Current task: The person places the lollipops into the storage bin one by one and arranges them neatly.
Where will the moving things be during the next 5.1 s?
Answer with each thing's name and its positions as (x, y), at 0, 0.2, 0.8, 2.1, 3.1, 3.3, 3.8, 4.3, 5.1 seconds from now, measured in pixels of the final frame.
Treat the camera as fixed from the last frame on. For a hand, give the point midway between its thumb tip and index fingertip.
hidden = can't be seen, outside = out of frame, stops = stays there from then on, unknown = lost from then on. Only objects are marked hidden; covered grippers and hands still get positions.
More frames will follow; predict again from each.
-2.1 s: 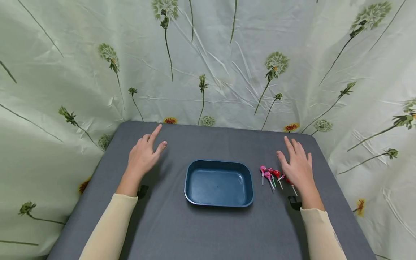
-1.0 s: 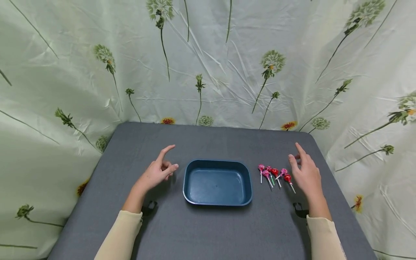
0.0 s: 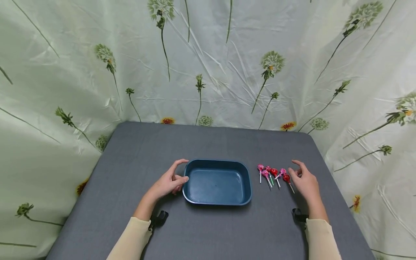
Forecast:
red lollipop with white stick: (287, 179) (287, 179) (287, 178) (284, 177) (266, 166) (262, 165) (249, 166) (239, 167) (227, 169)
right hand: (290, 166) (288, 170) (286, 177) (284, 177) (267, 164) (262, 163) (249, 164) (239, 166) (225, 169)

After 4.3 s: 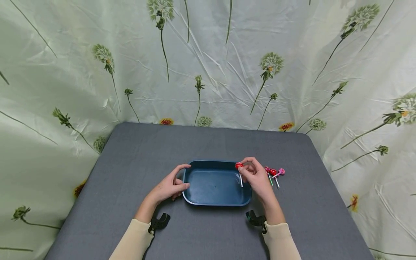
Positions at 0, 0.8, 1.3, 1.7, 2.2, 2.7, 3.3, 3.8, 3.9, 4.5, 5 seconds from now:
red lollipop with white stick: (239, 168) (227, 170) (217, 172) (210, 173) (201, 176) (196, 178) (194, 182) stops
right hand: (238, 166) (225, 169) (215, 171) (208, 173) (198, 174) (193, 178) (191, 181) (191, 183) (191, 183) (195, 179) (206, 171)

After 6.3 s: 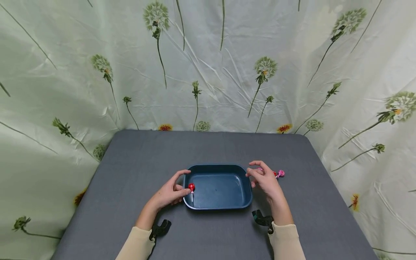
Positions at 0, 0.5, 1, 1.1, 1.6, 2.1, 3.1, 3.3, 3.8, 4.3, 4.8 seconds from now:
right hand: (247, 168) (261, 167) (277, 168) (279, 169) (289, 173) (291, 175) (282, 173) (281, 173) (279, 174) (279, 173) (276, 166)

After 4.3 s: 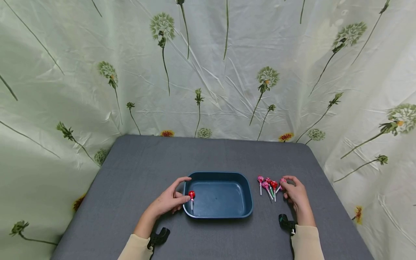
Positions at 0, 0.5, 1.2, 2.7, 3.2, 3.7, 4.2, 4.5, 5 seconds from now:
pink lollipop with white stick: (283, 182) (280, 176) (267, 174) (219, 182) (209, 186) (205, 188) (200, 190) (199, 191) (198, 193)
right hand: (281, 181) (278, 174) (264, 172) (215, 183) (204, 186) (200, 188) (195, 191) (194, 192) (193, 194)

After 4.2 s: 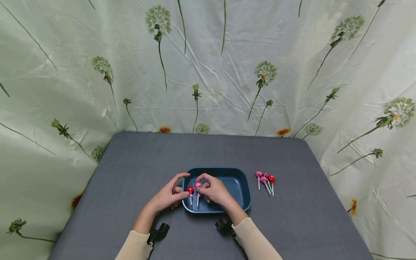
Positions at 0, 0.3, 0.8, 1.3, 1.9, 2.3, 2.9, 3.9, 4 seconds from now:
right hand: (194, 187) (193, 188) (192, 190) (192, 192) (193, 191) (194, 188) (205, 180) (237, 171) (240, 171)

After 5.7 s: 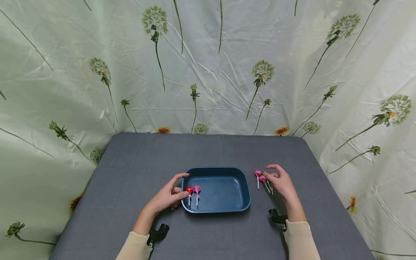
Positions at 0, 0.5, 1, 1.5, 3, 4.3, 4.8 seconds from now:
red lollipop with white stick: (271, 179) (271, 179) (271, 179) (271, 177) (272, 178) (264, 172) (257, 171)
right hand: (264, 172) (272, 173) (271, 176) (269, 178) (270, 178) (262, 171) (255, 170)

